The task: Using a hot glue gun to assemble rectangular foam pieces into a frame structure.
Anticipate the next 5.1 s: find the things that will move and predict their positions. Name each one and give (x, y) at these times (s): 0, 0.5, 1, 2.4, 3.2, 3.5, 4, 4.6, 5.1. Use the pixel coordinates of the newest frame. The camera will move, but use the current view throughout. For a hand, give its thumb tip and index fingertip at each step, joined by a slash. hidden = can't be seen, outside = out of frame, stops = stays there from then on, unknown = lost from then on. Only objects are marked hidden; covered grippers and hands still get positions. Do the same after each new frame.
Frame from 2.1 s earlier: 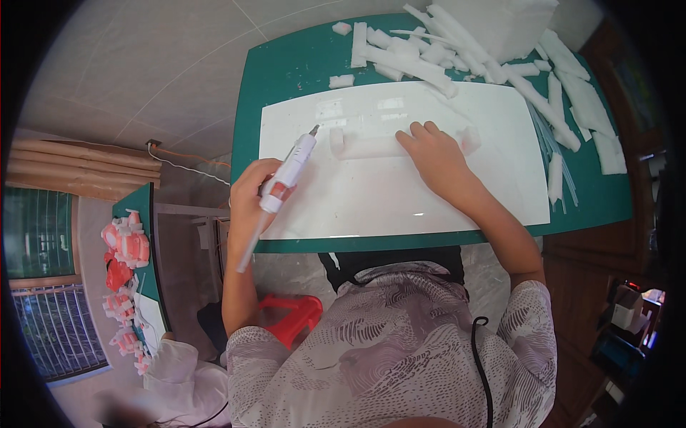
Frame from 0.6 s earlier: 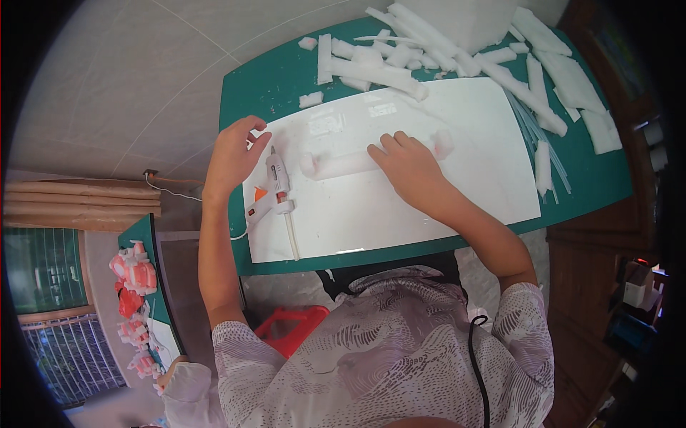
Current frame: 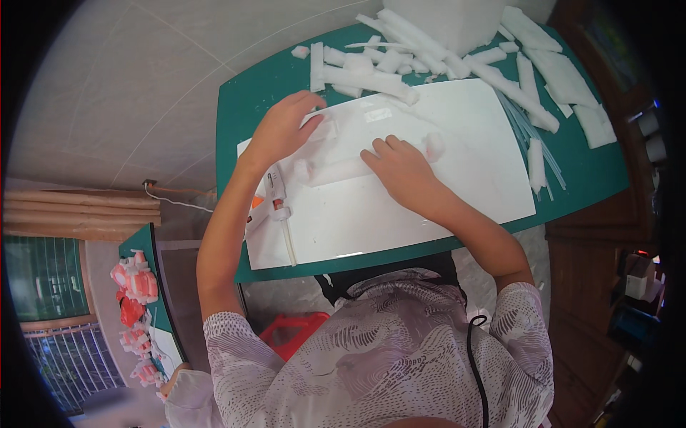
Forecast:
medium white foam strip: hidden hidden hidden (358, 39) (363, 130) (359, 122) (347, 89) (357, 79) (365, 70)
flat white foam strip: (371, 81) (383, 81) (380, 87) (380, 87) (380, 87) (380, 87) (380, 87) (406, 67) hidden
small white foam offcut: (347, 90) (337, 90) (327, 90) (315, 83) stops
left hand: (320, 121)/(321, 107) (357, 89)/(374, 76) (306, 94)/(313, 81) (370, 34)/(374, 16) (365, 148)/(377, 116) (356, 137)/(369, 110) (338, 96)/(351, 79) (394, 71)/(396, 44) (503, 104)/(517, 93)
right hand: (383, 171)/(375, 162) (379, 174)/(369, 163) (378, 173)/(369, 163) (371, 178)/(366, 168) (379, 172)/(372, 162) (378, 173)/(370, 161) (375, 174)/(367, 163) (371, 178)/(365, 165) (367, 178)/(362, 167)

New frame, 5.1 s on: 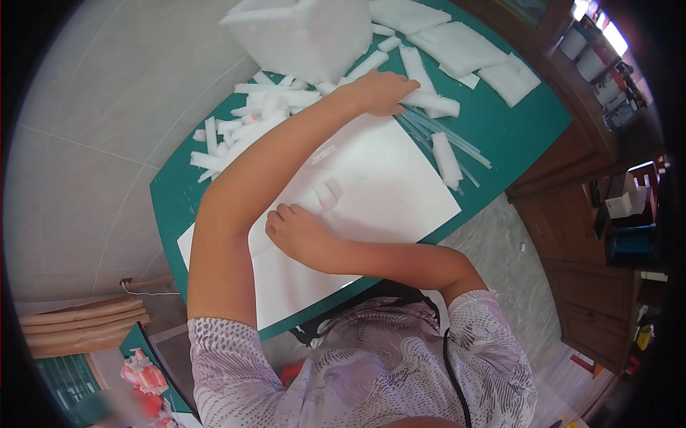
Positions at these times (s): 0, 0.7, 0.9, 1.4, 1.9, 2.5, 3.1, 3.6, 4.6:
long white foam strip: (409, 96) (319, 61) (264, 134) (261, 209) (261, 211) (267, 211) (263, 214) stops
left hand: (398, 108)/(410, 89) (329, 42)/(343, 4) (276, 131)/(297, 79) (270, 214)/(287, 176) (266, 220)/(278, 186) (262, 229)/(263, 193) (217, 257)/(218, 238) (226, 266)/(221, 241) (236, 258)/(226, 239)
right hand: (287, 238)/(280, 230) (290, 234)/(281, 227) (294, 228)/(279, 222) (298, 226)/(282, 216) (340, 185)/(326, 179) (343, 176)/(329, 163) stops

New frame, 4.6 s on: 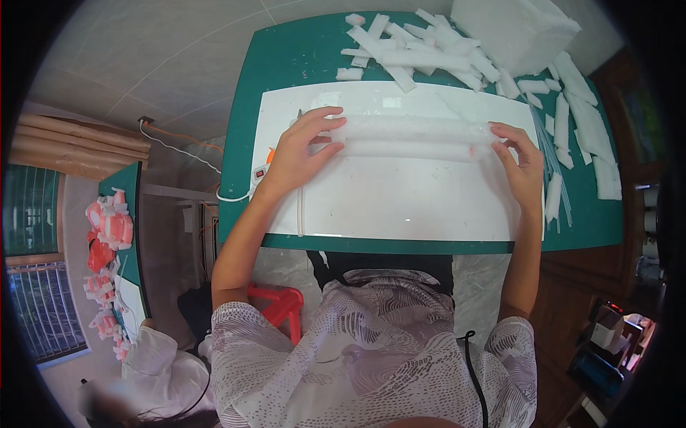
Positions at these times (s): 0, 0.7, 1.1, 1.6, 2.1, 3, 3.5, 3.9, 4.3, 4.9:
long white foam strip: (413, 129) (412, 129) (413, 131) (412, 133) (410, 135) (410, 134) (408, 132) (407, 135) (397, 129) (397, 134)
left hand: (339, 146)/(346, 121) (336, 146)/(342, 120) (336, 146)/(341, 120) (336, 144)/(340, 121) (337, 146)/(341, 120) (333, 132)/(338, 116) (331, 126)/(339, 112) (320, 140)/(331, 132) (344, 95)/(342, 108) (353, 110)/(337, 124)
right hand: (496, 145)/(493, 131) (483, 163)/(484, 127) (484, 162)/(484, 128) (481, 160)/(480, 130) (479, 159)/(478, 133) (472, 157)/(477, 136) (480, 149)/(481, 137) (440, 111)/(450, 131) (432, 107)/(434, 124) (434, 113)/(439, 132)

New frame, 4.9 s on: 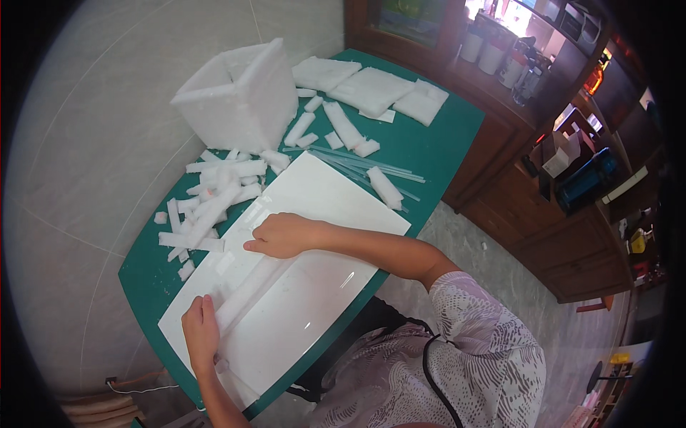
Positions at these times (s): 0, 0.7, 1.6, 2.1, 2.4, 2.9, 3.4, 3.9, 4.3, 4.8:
foam strip with end blocks: (253, 293) (253, 293) (253, 293) (253, 293) (253, 293) (259, 292) (250, 294) (252, 298) (253, 296) (223, 276)
long white foam strip: (244, 284) (247, 285) (247, 287) (251, 284) (252, 282) (247, 275) (231, 273) (237, 268) (237, 269) (200, 248)
left hand: (206, 297)/(209, 313) (208, 302)/(211, 315) (210, 302)/(211, 314) (214, 299)/(214, 310) (216, 299)/(217, 309) (208, 309)/(207, 304) (210, 323)/(200, 306) (240, 336)/(198, 299) (235, 336)/(189, 299) (210, 326)/(160, 302)
right hand: (247, 248)/(269, 248) (256, 248)/(272, 245) (259, 248)/(269, 244) (262, 243)/(271, 241) (262, 242)/(271, 241) (245, 218)/(270, 236) (296, 258)/(261, 210) (304, 255)/(271, 215) (307, 256)/(271, 213) (298, 238)/(275, 193)

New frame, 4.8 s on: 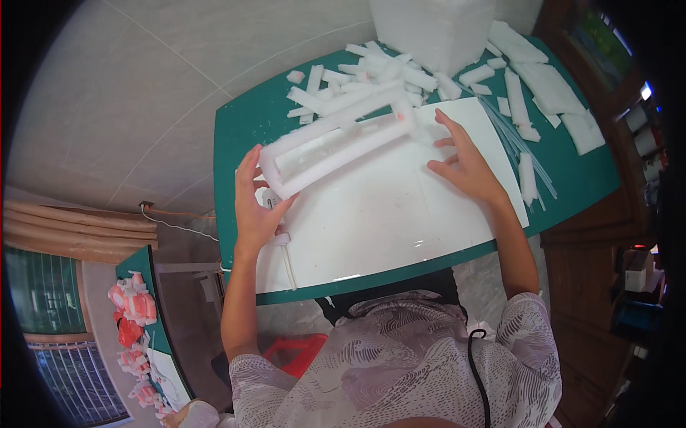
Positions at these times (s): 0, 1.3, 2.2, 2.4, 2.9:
foam strip with end blocks: (347, 156) (406, 180) (265, 197) (232, 203) (238, 115)
long white foam strip: (334, 120) (399, 143) (283, 157) (253, 158) (223, 109)
left hand: (295, 197)/(259, 148) (311, 213)/(280, 138) (348, 236)/(333, 181) (320, 221)/(295, 172) (227, 153)/(199, 133)
right hand: (433, 167)/(436, 114) (456, 205)/(462, 141) (361, 229)/(381, 156) (336, 248)/(350, 169) (413, 220)/(409, 188)

